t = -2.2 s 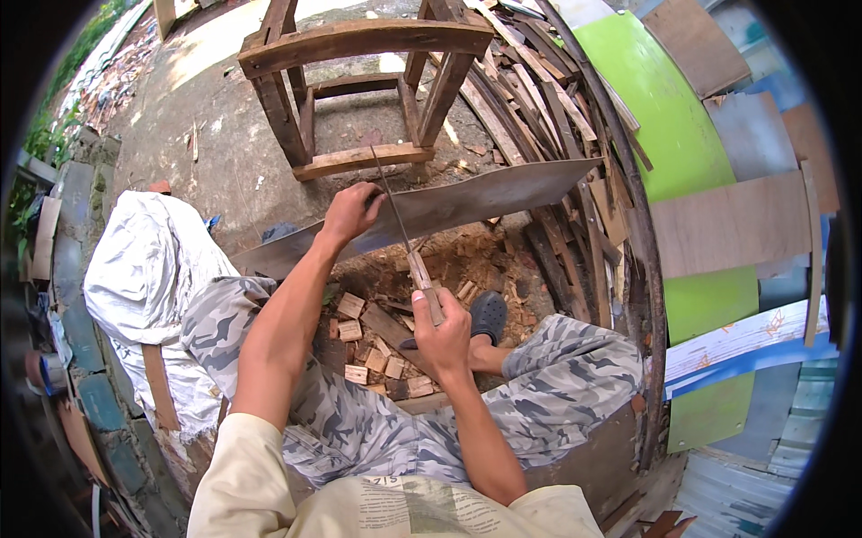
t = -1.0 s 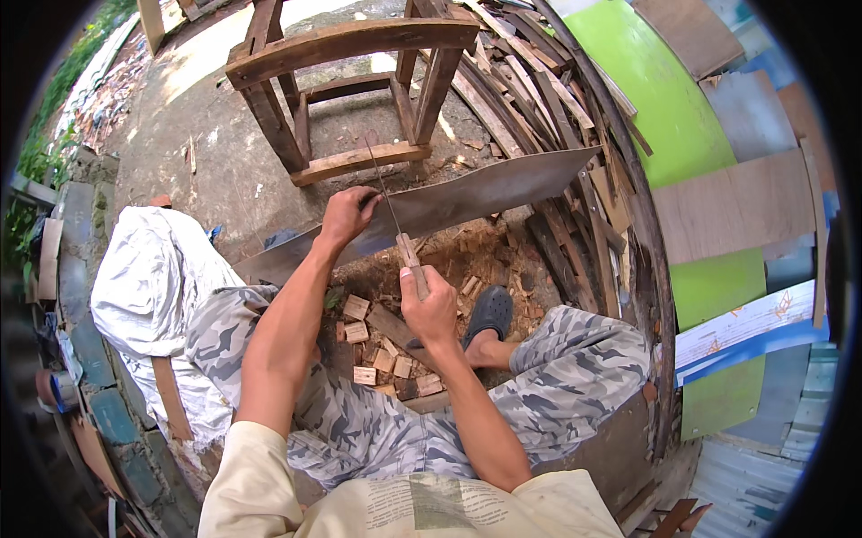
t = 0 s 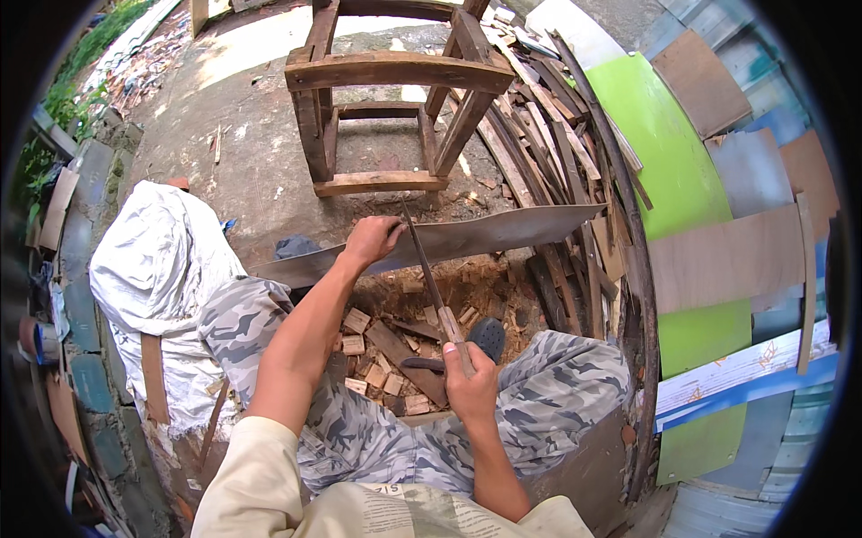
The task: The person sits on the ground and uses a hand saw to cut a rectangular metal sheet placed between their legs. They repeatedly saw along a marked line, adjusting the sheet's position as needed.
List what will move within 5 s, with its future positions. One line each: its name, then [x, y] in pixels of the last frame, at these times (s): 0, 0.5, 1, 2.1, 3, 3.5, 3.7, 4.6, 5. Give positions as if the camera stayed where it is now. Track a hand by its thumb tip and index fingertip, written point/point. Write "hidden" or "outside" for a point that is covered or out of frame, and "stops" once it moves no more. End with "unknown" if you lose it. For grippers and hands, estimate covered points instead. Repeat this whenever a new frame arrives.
hand saw with wooden handle: [439, 304] [440, 327] [447, 309] [445, 341] [434, 315] [459, 313] [446, 309] [432, 310] [429, 293]
rectangular gray-brown sheet: [438, 241] [433, 247] [440, 244] [441, 273] [440, 266] [439, 263] [444, 263] [446, 261] [439, 261]
left hand: [404, 229]/[399, 225] [407, 237]/[399, 237] [399, 231]/[391, 230] [410, 250]/[401, 249] [407, 241]/[400, 242] [403, 236]/[397, 235] stops
right hand: [450, 344]/[453, 362] [447, 372]/[451, 379] [452, 355]/[455, 364] [445, 389]/[453, 397] [436, 356]/[445, 365] [459, 363]/[459, 375] [454, 350]/[457, 359] [437, 348]/[441, 359] [433, 323]/[438, 340]

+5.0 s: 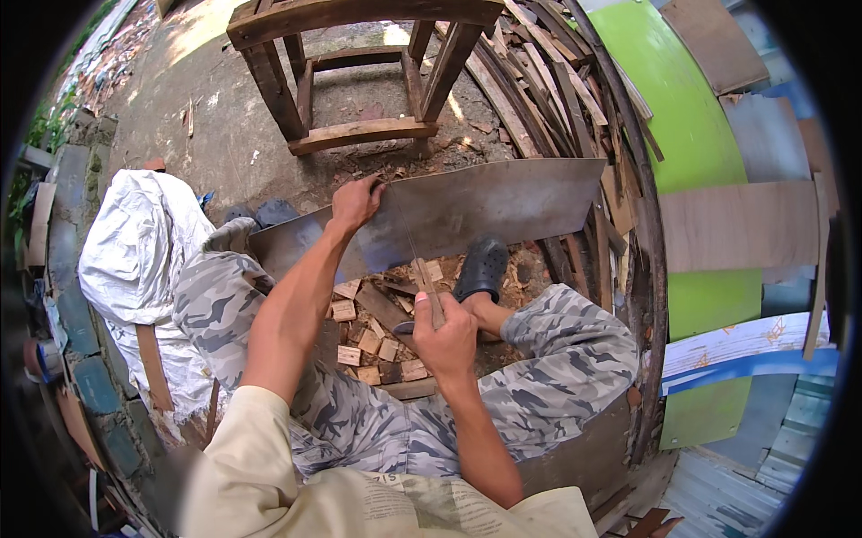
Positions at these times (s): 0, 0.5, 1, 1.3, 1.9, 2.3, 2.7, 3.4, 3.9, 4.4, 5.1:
hand saw with wooden handle: [416, 258] [418, 264] [423, 277] [444, 260] [403, 211] [399, 215] [395, 213] [426, 253] [442, 272] [435, 283] [414, 261]
right hand: [422, 295]/[429, 312] [427, 298]/[434, 316] [438, 315]/[440, 330] [461, 302]/[461, 320] [411, 242]/[417, 257] [406, 247]/[410, 258] [398, 239]/[405, 255] [437, 296]/[442, 314] [455, 321]/[458, 335] [447, 334]/[449, 344] [423, 305]/[429, 317]

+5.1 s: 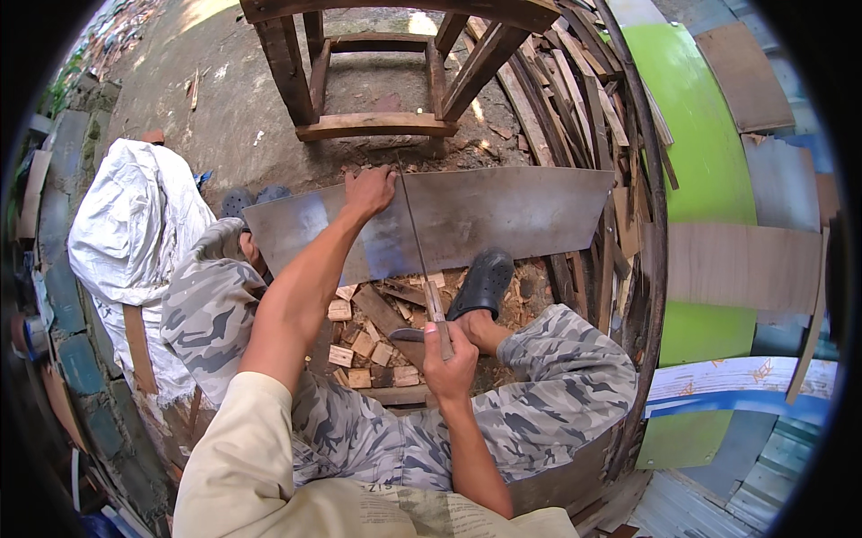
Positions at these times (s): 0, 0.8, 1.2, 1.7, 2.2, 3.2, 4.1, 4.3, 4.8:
hand saw with wooden handle: [426, 277] [415, 265] [413, 261] [409, 257] [411, 244] [411, 228] [418, 261] [425, 260] [422, 256]
right hand: [432, 324]/[435, 336] [417, 307]/[422, 320] [412, 305]/[417, 315] [407, 295]/[413, 307] [410, 278]/[415, 292] [411, 267]/[413, 279] [418, 301]/[422, 318] [434, 297]/[439, 317] [431, 296]/[436, 313]

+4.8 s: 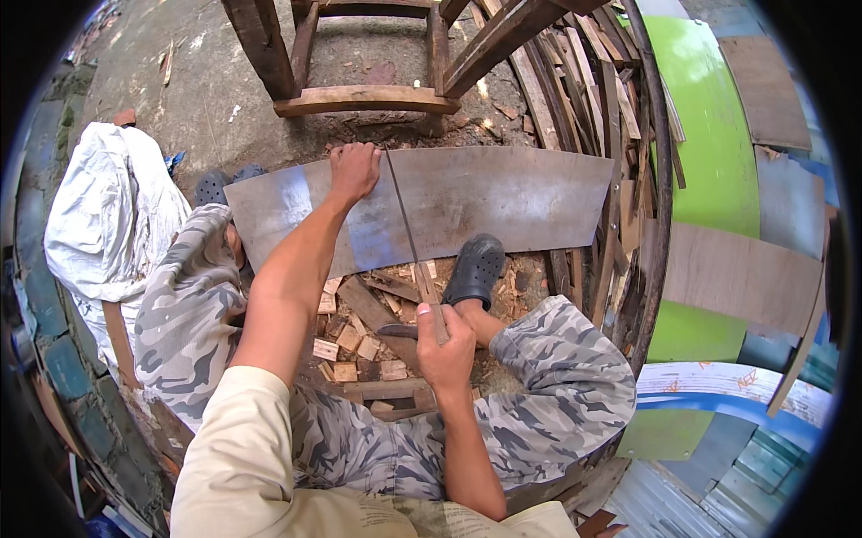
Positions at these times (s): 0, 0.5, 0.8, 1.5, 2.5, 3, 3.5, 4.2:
hand saw with wooden handle: [416, 260] [407, 238] [411, 241] [425, 285] [421, 282] [416, 279] [415, 271] [417, 279]
right hand: [425, 307]/[430, 323] [412, 277]/[416, 289] [417, 276]/[423, 293] [437, 338]/[441, 355] [429, 331]/[436, 345] [426, 327]/[430, 339] [423, 316]/[424, 328] [422, 327]/[426, 339]

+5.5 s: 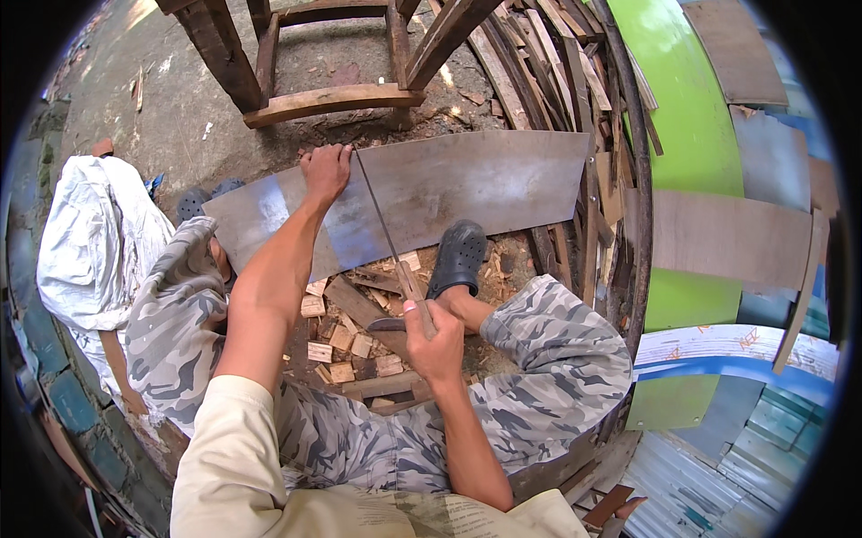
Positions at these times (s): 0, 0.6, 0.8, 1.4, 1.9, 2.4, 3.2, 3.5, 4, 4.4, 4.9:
hand saw with wooden handle: [396, 258] [395, 239] [388, 211] [398, 263] [392, 234] [390, 226] [397, 262] [399, 264] [403, 228] [400, 240] [397, 240]
left hand: [350, 148]/[341, 156] [351, 153]/[344, 157] [358, 154]/[351, 159] [354, 148]/[345, 155] [367, 151]/[361, 157] [369, 151]/[363, 162] [363, 151]/[357, 161] [360, 150]/[354, 157] [357, 153]/[352, 155] [313, 228]/[300, 207] [306, 285]/[294, 269]
right hand: [410, 301]/[416, 321] [407, 277]/[414, 298] [393, 245]/[401, 266] [411, 310]/[417, 323] [397, 277]/[401, 290] [396, 261]/[403, 277] [403, 303]/[411, 318] [405, 307]/[413, 320] [414, 258]/[423, 283] [404, 261]/[404, 272] [400, 257]/[399, 265]

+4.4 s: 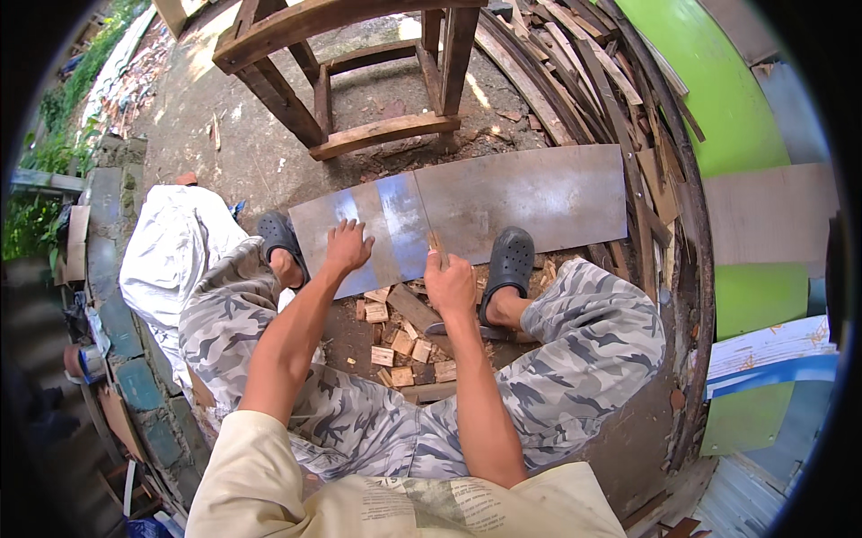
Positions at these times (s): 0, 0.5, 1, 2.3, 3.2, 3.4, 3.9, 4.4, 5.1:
hand saw with wooden handle: [431, 234] [429, 235] [429, 243] [421, 276] [429, 271] [428, 272] [432, 275] [428, 276] [424, 252]
left hand: [371, 240]/[360, 223] [363, 287]/[354, 274] [399, 203]/[391, 186] [408, 173]/[403, 175] stops
right hand: [433, 250]/[439, 265] [430, 248]/[436, 260] [434, 268]/[443, 283] [424, 328]/[429, 335] [432, 313]/[437, 322] [432, 313]/[438, 326] [436, 316]/[441, 329] [433, 316]/[439, 330] [428, 285]/[434, 297]

